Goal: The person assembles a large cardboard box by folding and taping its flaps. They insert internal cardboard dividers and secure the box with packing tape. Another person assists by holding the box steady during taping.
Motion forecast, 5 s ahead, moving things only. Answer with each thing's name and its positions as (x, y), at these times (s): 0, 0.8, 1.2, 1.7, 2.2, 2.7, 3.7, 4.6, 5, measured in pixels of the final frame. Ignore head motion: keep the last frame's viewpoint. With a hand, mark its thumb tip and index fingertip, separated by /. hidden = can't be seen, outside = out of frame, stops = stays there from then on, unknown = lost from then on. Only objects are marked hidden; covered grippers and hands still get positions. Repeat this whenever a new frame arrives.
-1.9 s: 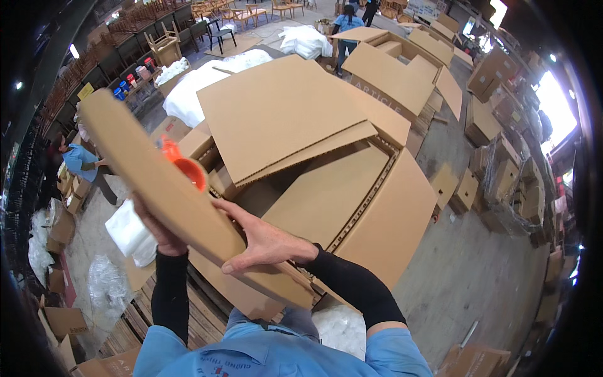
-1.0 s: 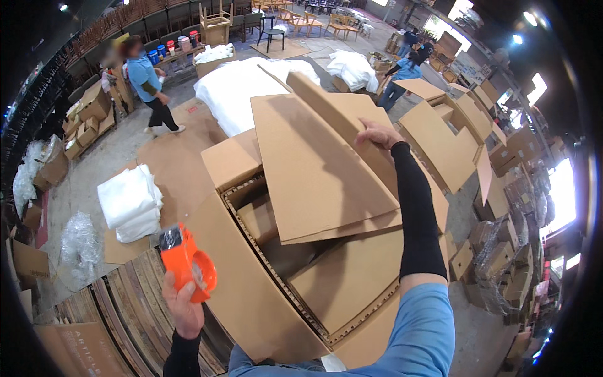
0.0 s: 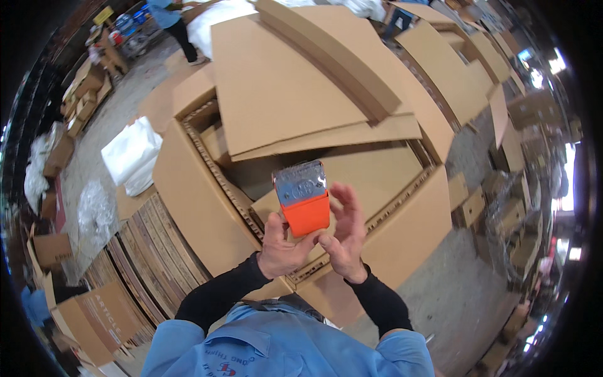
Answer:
orange tape dispenser: (301, 198) (391, 264) (375, 260) (354, 243) (336, 193) (332, 171) (397, 236) (383, 227) (395, 233)
left hand: (318, 232)/(314, 206) (352, 238)/(354, 226) (350, 241)/(337, 226) (339, 217)/(326, 205) (315, 153)/(309, 153) (314, 138)/(312, 139) (340, 173)/(325, 160) (368, 217)/(357, 201) (370, 219)/(362, 202)
right hand: (315, 239)/(348, 183) (376, 280)/(401, 252) (373, 274)/(386, 245) (359, 267)/(362, 227) (339, 210)/(344, 177) (333, 182)/(339, 159) (400, 243)/(401, 227) (387, 226)/(385, 213) (395, 229)/(396, 217)

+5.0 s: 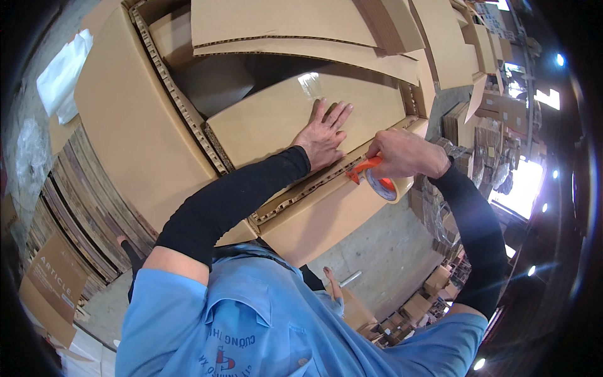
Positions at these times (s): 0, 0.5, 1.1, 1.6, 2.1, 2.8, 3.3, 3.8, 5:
orange tape dispenser: (379, 177) (377, 154) (403, 163) (376, 157) (407, 185) (362, 284) (320, 226) (280, 177) (454, 111)
large cardboard box with flaps: (264, 104) (264, 104) (264, 104) (264, 104) (264, 104) (264, 104) (264, 104) (290, 80) (289, 60)
left hand: (343, 153)/(334, 132) (353, 161)/(354, 143) (339, 172)/(350, 160) (344, 171)/(355, 159) (337, 184)/(343, 178) (329, 168)/(330, 164) (309, 204)/(318, 174) (306, 176)/(314, 166) (364, 81)/(327, 47)
right hand: (381, 174)/(381, 160) (361, 150)/(366, 141) (396, 151)/(396, 146) (360, 161)/(359, 147) (411, 175)/(411, 166) (369, 286)/(369, 273) (311, 234)/(318, 217) (274, 179)/(277, 169) (451, 107)/(444, 93)

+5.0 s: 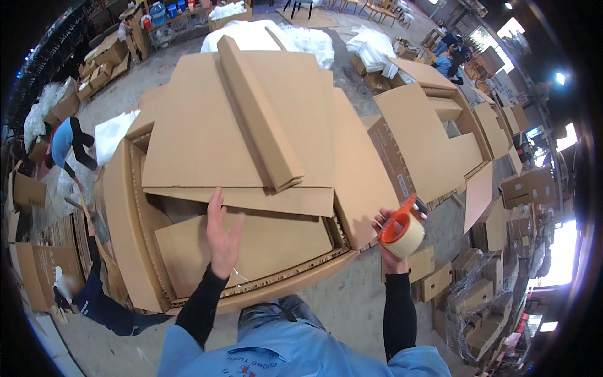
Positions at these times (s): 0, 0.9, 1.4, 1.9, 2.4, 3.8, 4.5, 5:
orange tape dispenser: (403, 229) (304, 154) (308, 143) (310, 126) (340, 199) (413, 170) (477, 179) (481, 159)
bundle of cardboard corner protectors: (259, 113) (245, 109) (237, 114) (247, 107) (264, 135) (265, 131) (241, 133) (241, 133)
honeycomb cardboard sheet: (240, 123) (234, 119) (228, 129) (241, 116) (263, 147) (283, 129) (283, 135) (283, 135)
left hand: (243, 217)/(218, 191) (269, 140)/(233, 144) (268, 154)/(231, 154) (279, 156)/(233, 168) (291, 213)/(259, 209) (306, 153)/(283, 125) (462, 166)/(458, 165) (465, 148)/(454, 142)
right hand: (396, 225)/(390, 210) (307, 155)/(299, 143) (308, 144)/(303, 141) (309, 128)/(305, 124) (345, 202)/(336, 191) (417, 181)/(411, 167) (480, 192)/(481, 176) (484, 172)/(485, 158)

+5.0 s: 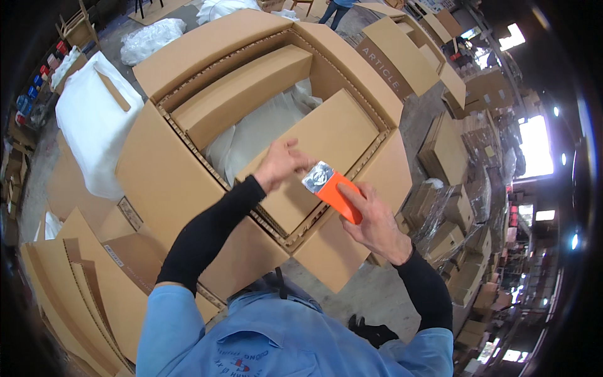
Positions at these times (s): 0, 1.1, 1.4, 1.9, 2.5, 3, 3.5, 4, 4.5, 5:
orange tape dispenser: (333, 191) (331, 153) (382, 183) (356, 182) (370, 179) (362, 173) (383, 220) (366, 231) (337, 204) (90, 193)
honeycomb cardboard sheet: (61, 306) (61, 306) (61, 306) (61, 306) (61, 306) (61, 306) (61, 306) (61, 306) (61, 306) (79, 298)
left hand: (307, 156)/(291, 140) (307, 131)/(293, 136) (312, 138)/(298, 125) (337, 180)/(330, 170) (347, 183)/(334, 169) (353, 187)/(346, 166) (359, 191)/(350, 185) (354, 193)/(353, 185) (191, 270)/(178, 253) (95, 361)/(97, 362)
right hand: (347, 219)/(343, 187) (336, 164)/(335, 146) (386, 192)/(382, 174) (357, 179)/(357, 172) (364, 177)/(367, 163) (358, 170)/(354, 164) (375, 213)/(375, 221) (368, 215)/(349, 212) (320, 202)/(308, 207) (81, 208)/(81, 201)

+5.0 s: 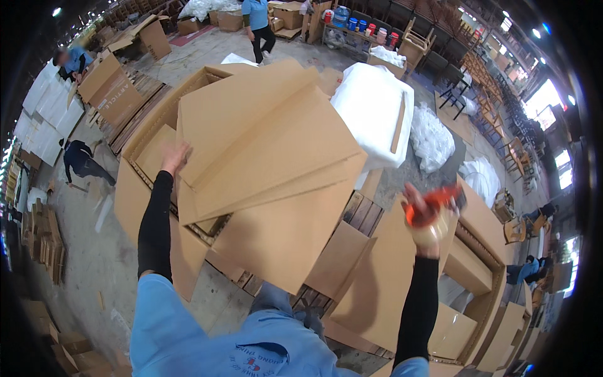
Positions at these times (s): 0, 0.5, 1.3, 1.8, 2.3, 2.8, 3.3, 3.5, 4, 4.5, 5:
orange tape dispenser: (433, 209) (361, 135) (403, 179) (477, 334) (465, 361) (452, 349) (452, 350) (454, 346) (460, 348) stops
bundle of cardboard corner protectors: (247, 127) (261, 129) (313, 136) (459, 287) (457, 321) stops
honeycomb cardboard sheet: (259, 137) (261, 134) (323, 155) (451, 279) (450, 305) (442, 299) (448, 303) (451, 305) (455, 297) stops
honeycomb cardboard sheet: (278, 188) (278, 188) (278, 188) (278, 188) (278, 188) (278, 188) (278, 188) (278, 188) (278, 188) (253, 142) (214, 144)
left hand: (190, 141)/(182, 139) (209, 138)/(204, 135) (223, 120)/(218, 112) (416, 234)/(407, 227) (437, 289)/(429, 271) (423, 310)/(420, 289) (430, 320)/(422, 305) (434, 319)/(426, 306) (324, 248)/(314, 226) (208, 191)/(198, 184) (221, 212)/(202, 208)
right hand: (423, 200)/(415, 190) (355, 138)/(354, 142) (405, 187)/(403, 193) (479, 330)/(478, 326) (467, 357)/(465, 355) (454, 350)/(450, 354) (454, 351)/(455, 350) (455, 348)/(457, 348) (476, 338)/(482, 337) (359, 165)/(366, 162) (302, 106)/(308, 102)

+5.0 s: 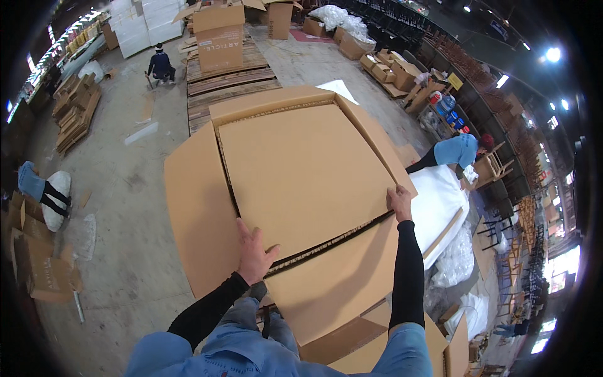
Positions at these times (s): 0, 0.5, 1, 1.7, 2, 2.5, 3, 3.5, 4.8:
large cardboard box with flaps: (301, 193) (301, 193) (301, 193) (301, 193) (331, 226) (347, 242) (348, 246) (368, 273) (383, 295)
left hand: (279, 249)/(261, 231) (294, 252)/(278, 234) (283, 186)/(271, 176) (275, 202)/(272, 185) (323, 280)/(334, 259) (335, 322)/(351, 307) (316, 321)/(329, 308) (335, 348)/(349, 339) outside
right hand: (393, 191)/(398, 188) (350, 196)/(366, 184) (325, 203)/(343, 189) (352, 335)/(372, 331) outside outside outside outside outside

